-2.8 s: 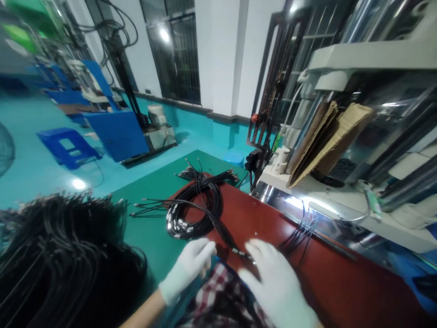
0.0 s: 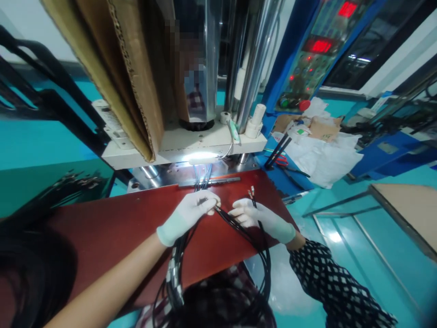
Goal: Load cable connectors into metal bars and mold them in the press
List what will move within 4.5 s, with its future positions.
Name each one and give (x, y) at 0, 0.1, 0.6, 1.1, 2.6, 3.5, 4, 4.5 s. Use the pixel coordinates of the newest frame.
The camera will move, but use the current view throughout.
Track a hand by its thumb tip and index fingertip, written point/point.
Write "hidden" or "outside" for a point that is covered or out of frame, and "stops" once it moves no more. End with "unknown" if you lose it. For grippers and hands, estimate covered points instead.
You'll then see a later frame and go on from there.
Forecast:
black cable bundle with metal connectors: (263, 260) (266, 261) (266, 267) (270, 271) (252, 268) (247, 276) (246, 287) (243, 281)
long metal connector bar: (210, 182) (210, 182) (210, 182) (210, 182) (191, 192) (185, 220) (185, 211) (184, 211)
left hand: (217, 200)/(219, 205) (218, 202)/(218, 205) (225, 195)/(223, 200) (227, 203)/(226, 195) (182, 199)/(178, 200) (189, 200)/(193, 221) (185, 200)/(190, 214) (184, 203)/(189, 218)
right hand: (242, 211)/(235, 209) (246, 221)/(243, 215) (232, 218)/(235, 216) (236, 202)/(231, 208) (215, 197)/(214, 204) (191, 234)/(194, 244) (191, 238)/(192, 245) (196, 231)/(199, 231)

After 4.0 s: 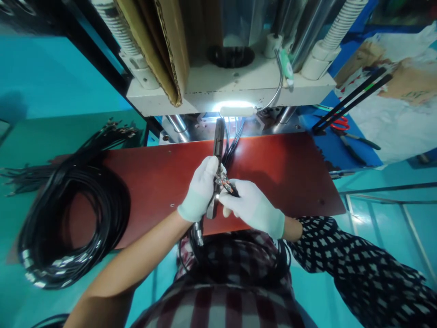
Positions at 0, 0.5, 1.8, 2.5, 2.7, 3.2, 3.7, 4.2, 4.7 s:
black cable bundle with metal connectors: (282, 255) (280, 250) (283, 248) (277, 250) (274, 248) (276, 246) (276, 246) (277, 247) (272, 242)
long metal connector bar: (216, 169) (214, 169) (221, 176) (217, 172) stops
left hand: (216, 156)/(221, 173) (216, 159)/(221, 177) (224, 167)/(227, 185) (220, 164)/(222, 180) (217, 162)/(220, 178) (218, 162)/(221, 180) (218, 164)/(222, 180) (219, 166)/(217, 181) (217, 163)/(218, 179)
right hand: (222, 196)/(224, 202) (228, 190)/(231, 191) (237, 195)/(240, 200) (219, 194)/(227, 202) (227, 182)/(228, 189) (233, 182)/(235, 191) (225, 188)/(240, 198) (220, 188)/(229, 199) (225, 182)/(230, 189)

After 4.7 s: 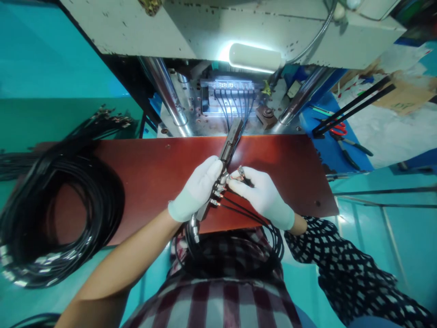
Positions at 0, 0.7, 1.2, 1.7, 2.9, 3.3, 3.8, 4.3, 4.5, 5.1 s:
black cable bundle with metal connectors: (274, 241) (276, 242) (277, 239) (280, 240) (282, 239) (283, 241) (284, 239) (282, 238) (280, 239) (274, 229)
long metal connector bar: (220, 169) (226, 171) (224, 175) (227, 175) (230, 178) (231, 179) (228, 177) (231, 177) (231, 178) (225, 183)
left hand: (222, 161)/(221, 177) (230, 171)/(223, 180) (229, 166)/(228, 183) (231, 169)/(230, 184) (233, 174)/(230, 185) (237, 179)/(228, 188) (232, 172)/(229, 184) (236, 178)/(227, 188) stops
right hand: (229, 180)/(233, 187) (228, 183)/(237, 195) (242, 189)/(241, 180) (243, 182)/(248, 195) (245, 176)/(249, 185) (244, 174)/(249, 183) (255, 167)/(254, 171) (250, 170)/(254, 181) (252, 170)/(251, 178) (262, 165)/(264, 189)

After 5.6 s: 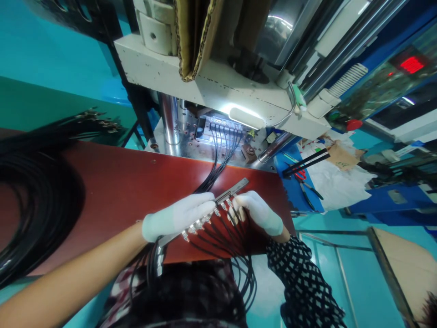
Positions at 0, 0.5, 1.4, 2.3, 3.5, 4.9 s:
black cable bundle with metal connectors: (242, 258) (239, 258) (238, 261) (237, 264) (230, 282) (229, 292)
right hand: (235, 198)/(241, 221) (230, 204)/(229, 214) (235, 202)/(234, 207) (230, 207)/(229, 209) (210, 223)/(212, 222) (196, 232)/(194, 236)

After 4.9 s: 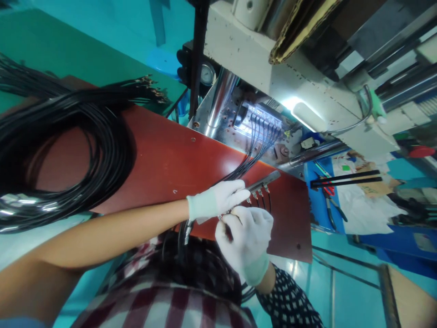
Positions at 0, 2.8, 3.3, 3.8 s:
black cable bundle with metal connectors: (249, 282) (290, 253) stops
long metal connector bar: (239, 195) (259, 196) stops
black cable bundle with metal connectors: (184, 232) (214, 241) (138, 195) (138, 195)
long metal connector bar: (265, 116) hidden (234, 148) (239, 151)
left hand: (251, 192)/(238, 200) (257, 210)/(241, 223) (216, 134)/(215, 127) (230, 149)/(231, 147)

